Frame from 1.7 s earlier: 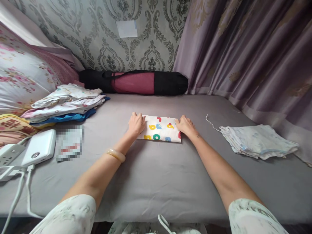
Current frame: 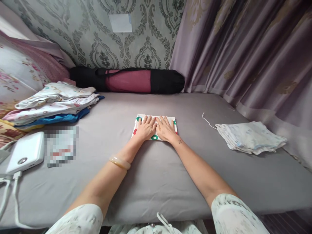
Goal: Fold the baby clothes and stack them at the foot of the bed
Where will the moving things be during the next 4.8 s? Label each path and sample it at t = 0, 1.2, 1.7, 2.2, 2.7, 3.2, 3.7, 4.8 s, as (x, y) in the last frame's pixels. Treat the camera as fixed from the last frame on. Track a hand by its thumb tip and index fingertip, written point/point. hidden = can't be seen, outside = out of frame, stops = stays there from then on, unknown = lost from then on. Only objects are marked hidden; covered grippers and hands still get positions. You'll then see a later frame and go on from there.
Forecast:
left hand: (156, 124)/(155, 118) (146, 119)/(141, 115) (132, 111)/(137, 117) (128, 109)/(134, 110) (128, 109)/(134, 111) (130, 110)/(135, 110) (150, 124)/(151, 119) (151, 122)/(149, 118)
right hand: (158, 125)/(157, 118) (167, 122)/(171, 117) (151, 124)/(154, 117) (143, 122)/(146, 116) (136, 122)/(139, 115) (136, 122)/(138, 115) (152, 125)/(152, 118) (163, 123)/(168, 117)

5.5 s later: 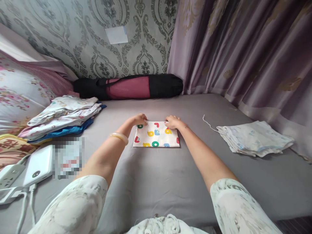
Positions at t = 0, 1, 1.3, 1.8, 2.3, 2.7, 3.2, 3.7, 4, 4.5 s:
white baby garment with colorful letters: (156, 134) (154, 110) (153, 125) (154, 128) stops
left hand: (146, 124)/(147, 122) (140, 105)/(143, 103) (137, 130)/(144, 129) (140, 134)/(146, 130) (152, 125)/(152, 119) (152, 125)/(151, 119) (152, 124)/(146, 119) (152, 126)/(152, 120) (151, 125)/(150, 120) (150, 125)/(146, 120)
right hand: (167, 124)/(166, 122) (170, 107)/(165, 106) (169, 127)/(163, 129) (169, 133)/(161, 132) (153, 126)/(152, 119) (154, 124)/(155, 118) (157, 122)/(165, 117) (154, 126)/(152, 119) (155, 125)/(155, 118) (159, 124)/(160, 118)

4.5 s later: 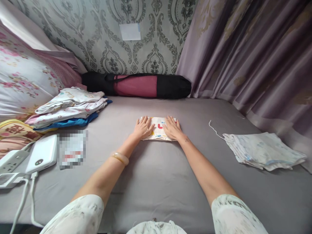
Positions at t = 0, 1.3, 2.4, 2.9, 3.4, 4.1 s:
white baby garment with colorful letters: (158, 129) (158, 129) (158, 129) (158, 129) (195, 132) (271, 146)
left hand: (154, 125)/(151, 119) (154, 129)/(152, 123) (145, 125)/(140, 126) unknown
right hand: (163, 125)/(165, 118) (156, 129)/(157, 121) (173, 128)/(177, 129) (174, 127)/(177, 128) (214, 130)/(216, 132) (300, 130)/(292, 136)

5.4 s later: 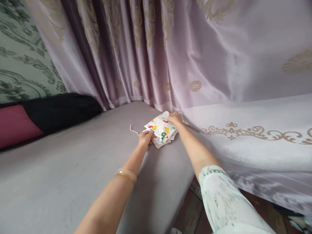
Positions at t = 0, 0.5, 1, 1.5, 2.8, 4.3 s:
left hand: (154, 131)/(154, 133) (154, 130)/(154, 133) (123, 144)/(121, 145) (24, 200)/(28, 196) (22, 196)/(29, 192) unknown

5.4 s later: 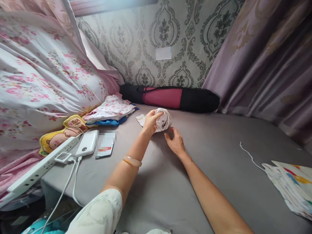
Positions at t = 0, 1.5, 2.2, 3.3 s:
white lion-print baby shirt: (158, 120) (196, 148) (191, 153) (196, 148)
left hand: (164, 112)/(160, 112) (182, 138)/(191, 134) (194, 138)/(188, 143) (178, 131)/(175, 134)
right hand: (167, 134)/(168, 128) (211, 133)/(216, 142) (197, 140)/(192, 136) (208, 134)/(207, 136)

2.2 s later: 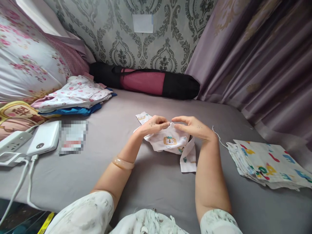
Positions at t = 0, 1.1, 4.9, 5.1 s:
white lion-print baby shirt: (170, 139) (175, 134) (168, 97) (166, 101)
left hand: (172, 124)/(168, 129) (157, 117)/(155, 121) unknown
right hand: (175, 126)/(171, 122) (186, 119)/(186, 122) (195, 74)/(201, 78) (195, 75)/(201, 79)

